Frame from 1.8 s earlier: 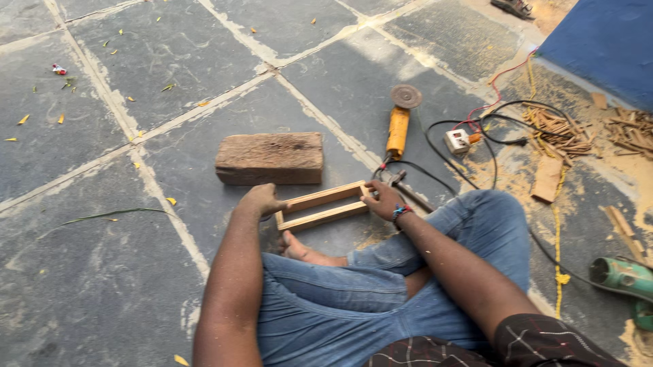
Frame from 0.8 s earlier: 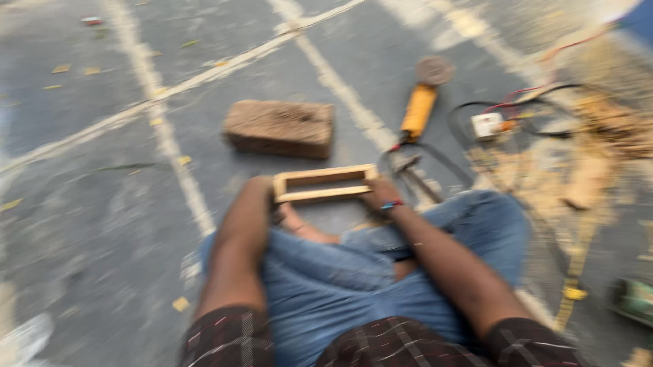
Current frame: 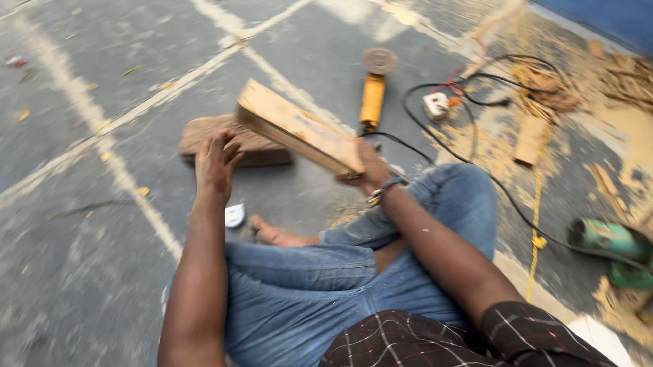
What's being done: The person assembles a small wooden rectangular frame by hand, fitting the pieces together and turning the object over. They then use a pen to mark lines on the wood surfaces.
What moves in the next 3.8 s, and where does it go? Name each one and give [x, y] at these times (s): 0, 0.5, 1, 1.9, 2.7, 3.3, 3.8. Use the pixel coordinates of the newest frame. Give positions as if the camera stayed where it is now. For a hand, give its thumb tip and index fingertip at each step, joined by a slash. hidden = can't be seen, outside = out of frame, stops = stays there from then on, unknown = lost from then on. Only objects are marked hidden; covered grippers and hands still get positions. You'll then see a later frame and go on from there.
small rectangular wooden frame: [300, 129] [263, 138] [270, 158] [263, 168] [273, 172] [284, 173] [297, 180]
left hand: [224, 136]/[234, 138] [278, 165]/[261, 158] [270, 177]/[261, 176] [231, 157]/[248, 170] [226, 165]/[256, 153] [252, 160]/[270, 157] [258, 154]/[260, 143]
right hand: [363, 140]/[347, 140] [308, 169]/[297, 178] [301, 176]/[297, 190] [301, 188]/[297, 196] [301, 193]/[300, 167] [304, 197]/[303, 163] [309, 174]/[307, 154]

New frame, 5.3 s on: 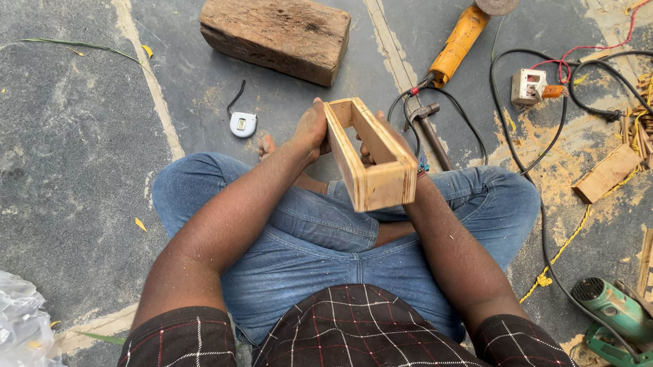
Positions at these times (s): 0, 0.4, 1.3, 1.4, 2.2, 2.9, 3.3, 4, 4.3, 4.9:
small rectangular wooden frame: [367, 152] [369, 150] [368, 148] [368, 148] [366, 148] [354, 152] [355, 152] [341, 135] [335, 143] [334, 146]
left hand: [317, 101]/[334, 117] [318, 101]/[336, 120] [319, 104]/[337, 120] [319, 104]/[337, 120] [318, 104]/[335, 121] [317, 103]/[333, 122] [317, 104]/[332, 122] [299, 66]/[300, 71] [299, 87]/[305, 89] [305, 97]/[309, 104]
right hand: [384, 115]/[361, 135] [383, 114]/[362, 131] [381, 115]/[362, 126] [382, 116]/[362, 125] [379, 115]/[360, 130] [375, 115]/[358, 135] [374, 115]/[357, 134] [353, 131]/[331, 133] [347, 140]/[318, 142] [346, 141]/[318, 144]

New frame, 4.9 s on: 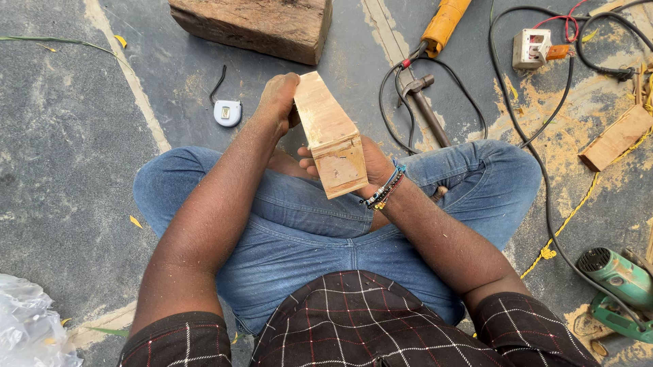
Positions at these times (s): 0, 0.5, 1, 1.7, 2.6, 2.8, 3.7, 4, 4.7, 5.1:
small rectangular wooden frame: [331, 133] [336, 121] [360, 109] [348, 118] [340, 100] [334, 95] [336, 115] [336, 133] [343, 145] [343, 145]
left hand: [297, 80]/[302, 88] [302, 70]/[305, 84] [321, 71]/[330, 86] [324, 87]/[327, 85] [334, 85]/[330, 63] [328, 88]/[322, 70] [334, 100]/[332, 93] [334, 110]/[329, 112] [338, 119]/[343, 115] [337, 112]/[341, 113]
right hand: [341, 128]/[312, 132] [343, 116]/[314, 120] [360, 98]/[327, 110] [354, 108]/[331, 109] [374, 102]/[340, 107] [381, 101]/[358, 100] [362, 112]/[358, 125] [360, 124]/[367, 120] [340, 140]/[357, 142] [354, 136]/[352, 146]

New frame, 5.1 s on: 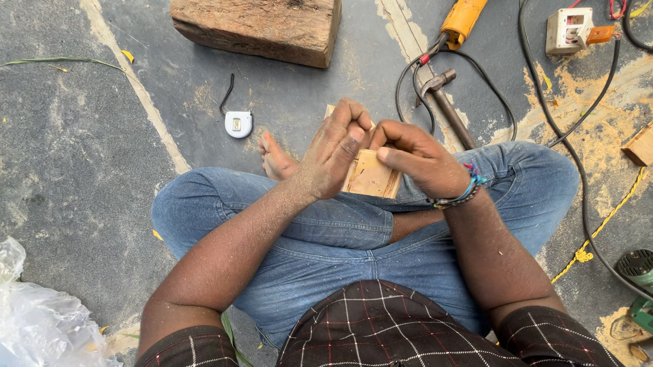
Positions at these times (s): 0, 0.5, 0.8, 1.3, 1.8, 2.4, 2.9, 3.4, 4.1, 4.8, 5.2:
small rectangular wooden frame: [367, 160] [371, 155] [368, 172] [377, 156] [382, 179] [367, 155] [369, 141] [376, 156] stops
left hand: [359, 129]/[366, 124] [375, 152]/[382, 118] [399, 217]/[398, 129] [383, 162]/[356, 79] [401, 193]/[384, 145] [383, 166]/[371, 123] [381, 159]/[345, 114] [389, 198]/[345, 149] stops
right hand: [379, 151]/[378, 160] [422, 112]/[385, 101] [443, 99]/[408, 88] [418, 103]/[386, 107] [441, 94]/[407, 92] [436, 96]/[405, 99] [409, 121]/[391, 113] [407, 153]/[389, 144] [407, 153]/[395, 139] stops

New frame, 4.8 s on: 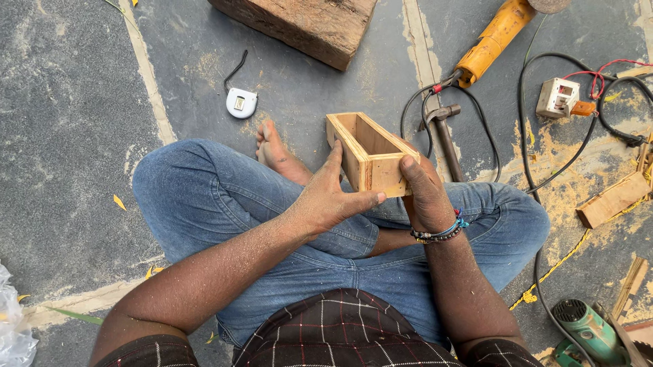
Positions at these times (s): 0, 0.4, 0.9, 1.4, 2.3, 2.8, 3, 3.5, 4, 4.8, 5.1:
small rectangular wooden frame: [371, 153] [371, 152] [372, 151] [367, 137] [411, 132] [392, 146] [383, 144] [390, 139] [389, 141] [394, 136] [400, 133]
left hand: [381, 199]/[337, 142] [380, 197]/[336, 142] [384, 196]/[334, 128] [388, 181]/[341, 106] [426, 117]/[418, 108] [376, 99]/[387, 111] [355, 95]/[372, 112] [360, 110]/[370, 110] [368, 112]/[376, 115] [367, 116]/[366, 109] [373, 109]/[382, 81]
right hand: [410, 159]/[387, 141] [409, 158]/[387, 140] [398, 160]/[428, 117] [359, 191]/[412, 106] [496, 91]/[483, 64] [421, 126]/[378, 126] [416, 119]/[369, 124] [418, 115]/[377, 112] [416, 113]/[373, 116] [429, 110]/[382, 109] [438, 107]/[388, 106]

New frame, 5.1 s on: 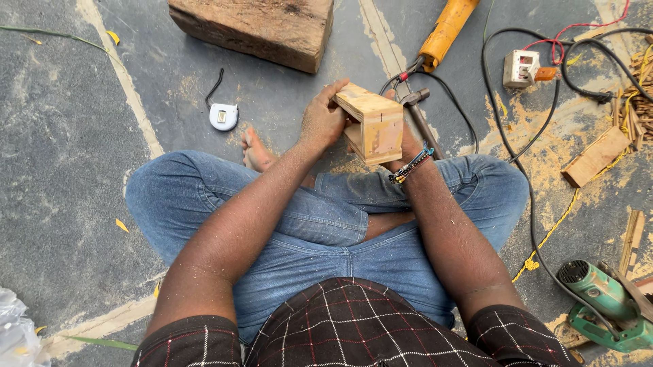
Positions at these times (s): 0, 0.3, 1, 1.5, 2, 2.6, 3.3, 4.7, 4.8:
small rectangular wooden frame: [368, 122] [388, 89] [381, 112] [369, 117] [366, 112] [369, 116] [370, 114] [377, 115] [377, 115]
left hand: [341, 105]/[344, 80] [354, 88]/[347, 78] [370, 103]/[351, 117] [346, 97]/[347, 100] [335, 103]/[341, 101] [335, 106]/[352, 107] [336, 105]/[351, 111] [342, 103]/[358, 107] [343, 104]/[358, 108]
right hand: [395, 91]/[353, 100] [431, 86]/[372, 90] [409, 87]/[390, 118] [395, 90]/[378, 120] [390, 101]/[376, 103] [397, 93]/[381, 98] [400, 92]/[382, 97] stops

